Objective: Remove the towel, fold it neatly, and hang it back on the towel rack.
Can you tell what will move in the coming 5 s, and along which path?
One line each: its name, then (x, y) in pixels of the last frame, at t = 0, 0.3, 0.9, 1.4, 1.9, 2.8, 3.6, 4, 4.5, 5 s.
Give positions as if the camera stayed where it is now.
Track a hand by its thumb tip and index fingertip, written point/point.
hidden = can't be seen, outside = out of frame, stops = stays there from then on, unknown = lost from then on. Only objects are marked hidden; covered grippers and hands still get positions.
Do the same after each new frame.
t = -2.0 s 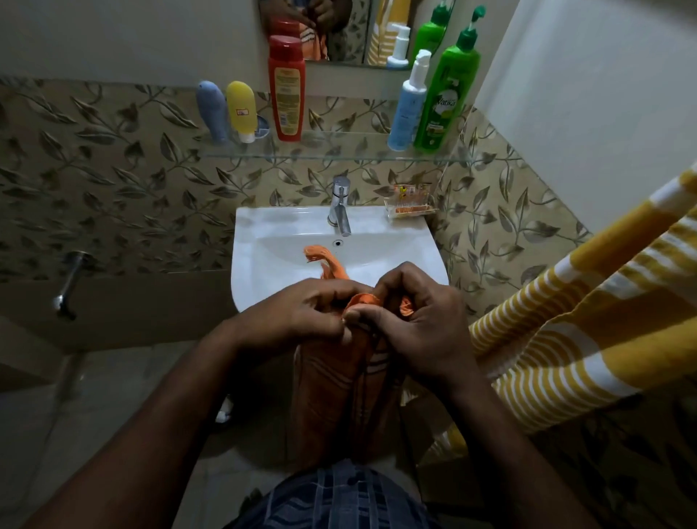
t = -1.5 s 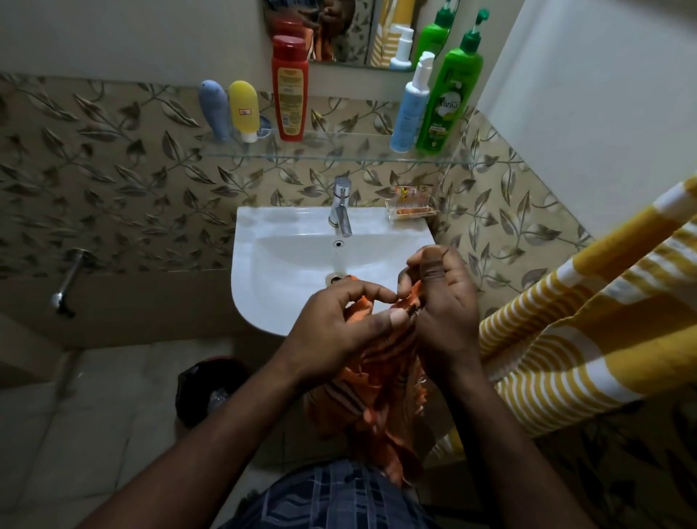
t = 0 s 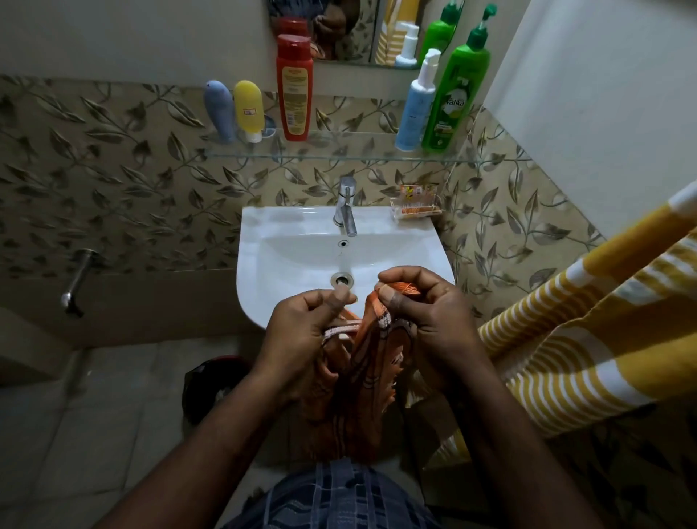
orange plaid towel: (354, 376) (342, 386) (332, 371) (346, 376) (361, 372) (342, 370) (364, 375) (350, 375) (347, 379) (353, 379)
left hand: (347, 288)/(355, 305) (338, 314)/(336, 302) (337, 282)/(352, 267) (368, 284)/(367, 278) (365, 283)/(356, 263) (366, 280)/(362, 268) (371, 281)/(365, 270) (375, 284)/(361, 272) (369, 294)/(357, 276) (368, 300)/(355, 285)
right hand: (380, 294)/(381, 280) (376, 306)/(381, 294) (378, 295)/(390, 288) (376, 291)/(387, 285) (368, 289)/(390, 275) (378, 288)/(400, 272) (377, 286)/(397, 273) (375, 288)/(381, 253) (377, 293)/(388, 284) (375, 309)/(400, 251)

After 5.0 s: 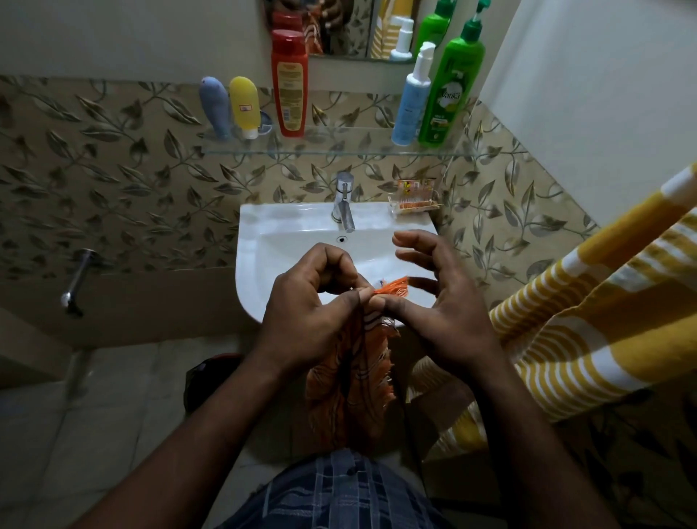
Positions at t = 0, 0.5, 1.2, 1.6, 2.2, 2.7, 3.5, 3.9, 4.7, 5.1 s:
orange plaid towel: (352, 369) (342, 376) (347, 372) (365, 372) (368, 372) (374, 369) (371, 365) (357, 364) (368, 350) (359, 352)
left hand: (366, 292)/(353, 276) (367, 294)/(345, 277) (344, 300)/(357, 286) (375, 303)/(383, 299) (382, 333)/(372, 335) (383, 302)/(394, 292) (380, 304)/(372, 310) (374, 299)/(358, 309) (376, 290)/(371, 290) (372, 281)/(368, 281)
right hand: (373, 300)/(396, 243) (368, 301)/(386, 305) (379, 277)/(384, 278) (395, 279)/(394, 283) (414, 266)/(415, 270) (410, 270)/(409, 274) (423, 264)/(424, 269) (424, 266)/(426, 271) (433, 261)/(435, 259) (447, 306)/(405, 293)

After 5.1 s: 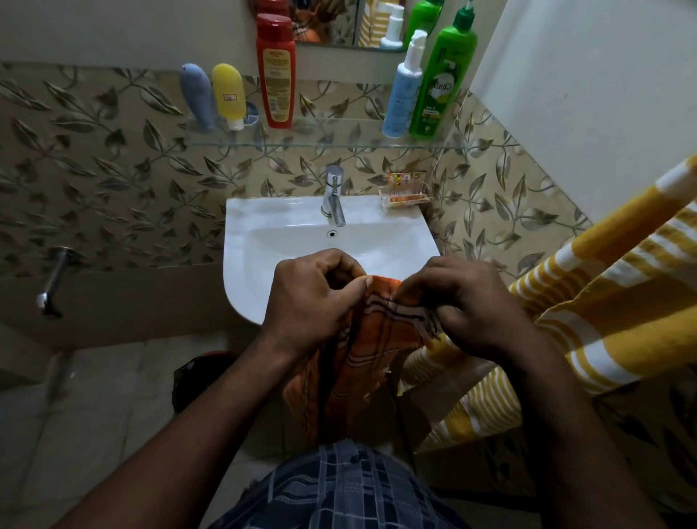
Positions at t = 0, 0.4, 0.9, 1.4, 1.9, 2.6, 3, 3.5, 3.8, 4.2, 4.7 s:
orange plaid towel: (355, 351) (342, 373) (359, 364) (387, 346) (386, 339) (384, 352) (390, 352) stops
left hand: (367, 278)/(363, 278) (378, 294)/(383, 292) (359, 303)/(366, 294) (383, 317)/(385, 297) (373, 292)/(371, 291) (396, 300)/(386, 300) (388, 305)/(382, 302) (381, 300)/(379, 300) (396, 308)/(391, 302) (383, 301)/(377, 303) (378, 302)/(370, 310)
right hand: (444, 303)/(400, 290) (378, 264)/(395, 310) (391, 265)/(395, 282) (419, 246)/(419, 261) (434, 232)/(433, 252) (432, 237)/(432, 257) (439, 230)/(440, 248) (452, 228)/(450, 246) (447, 227)/(446, 246) (449, 227)/(445, 244) (446, 223)/(444, 241)

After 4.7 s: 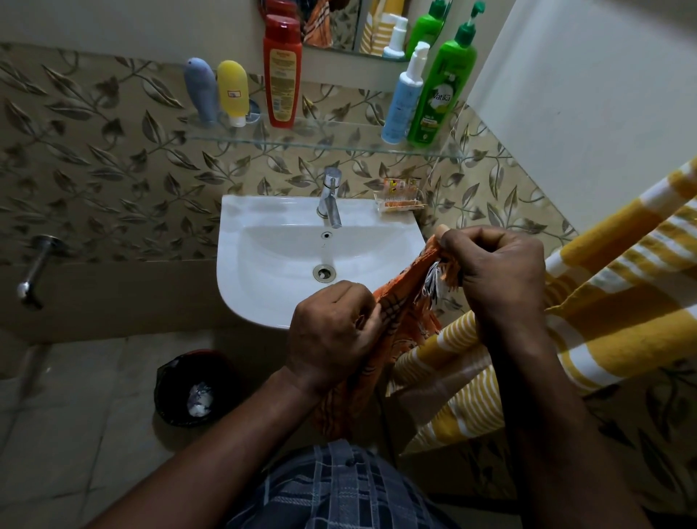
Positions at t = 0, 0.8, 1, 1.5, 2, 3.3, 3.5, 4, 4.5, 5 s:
orange plaid towel: (383, 345) (382, 336) (387, 339) (367, 354) (386, 355) (330, 351) (338, 342) (357, 333) (366, 346) (364, 338)
left hand: (375, 300)/(366, 308) (387, 286)/(381, 284) (377, 286)/(369, 291) (365, 313)/(371, 306) (398, 291)/(394, 279) (316, 294)/(318, 291) (318, 298)/(315, 301) (281, 348)/(298, 316) (217, 355)/(229, 326) (154, 350)/(161, 338)
right hand: (444, 226)/(441, 243) (441, 222)/(439, 241) (443, 234)/(440, 252) (437, 239)/(433, 250) (421, 231)/(420, 252) (447, 247)/(444, 254) (437, 237)/(434, 244) (465, 214)/(463, 223) (530, 220)/(525, 223) (540, 224)/(538, 226)

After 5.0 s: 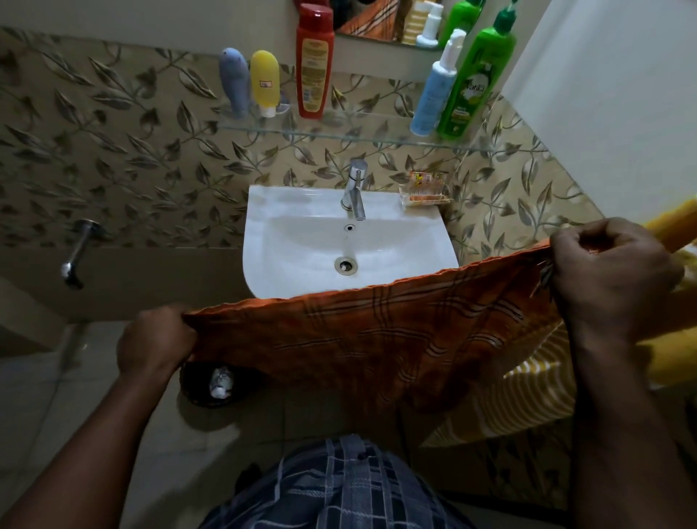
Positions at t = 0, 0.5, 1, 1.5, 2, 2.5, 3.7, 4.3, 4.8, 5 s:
orange plaid towel: (387, 330) (381, 328) (375, 325) (370, 322) (356, 331) (360, 393) outside (367, 517) (327, 513) (347, 526)

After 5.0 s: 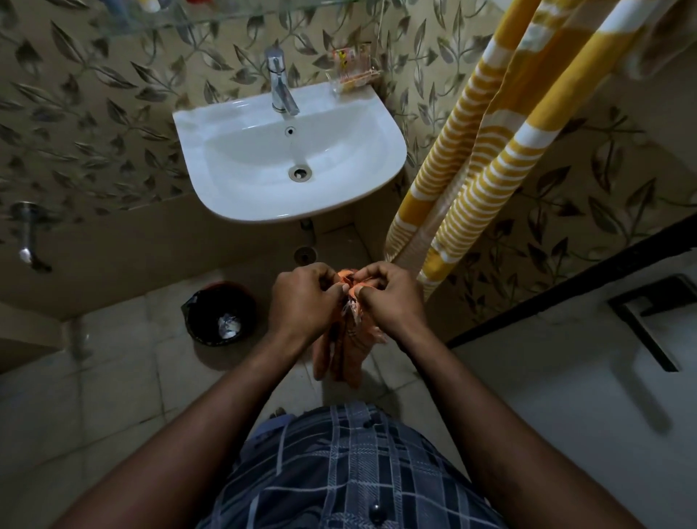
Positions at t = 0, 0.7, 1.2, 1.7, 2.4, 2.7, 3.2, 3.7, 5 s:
orange plaid towel: (344, 336) (354, 355) (341, 356) (351, 361) (324, 345) (325, 344) (335, 335) (317, 325) (341, 342)
left hand: (344, 284)/(340, 288) (358, 289)/(360, 287) (350, 291)/(353, 291) (343, 291)/(341, 292) (330, 273)/(330, 276) (339, 285)/(334, 276) (266, 263)/(264, 262) (296, 265)/(280, 276) (349, 286)/(348, 286)
right hand: (358, 288)/(357, 281) (365, 292)/(369, 291) (358, 295)/(360, 292) (354, 294)/(361, 289) (365, 296)/(370, 290) (358, 295)/(363, 290) (367, 293)/(369, 289) (368, 293)/(368, 289) (359, 292)/(362, 288)

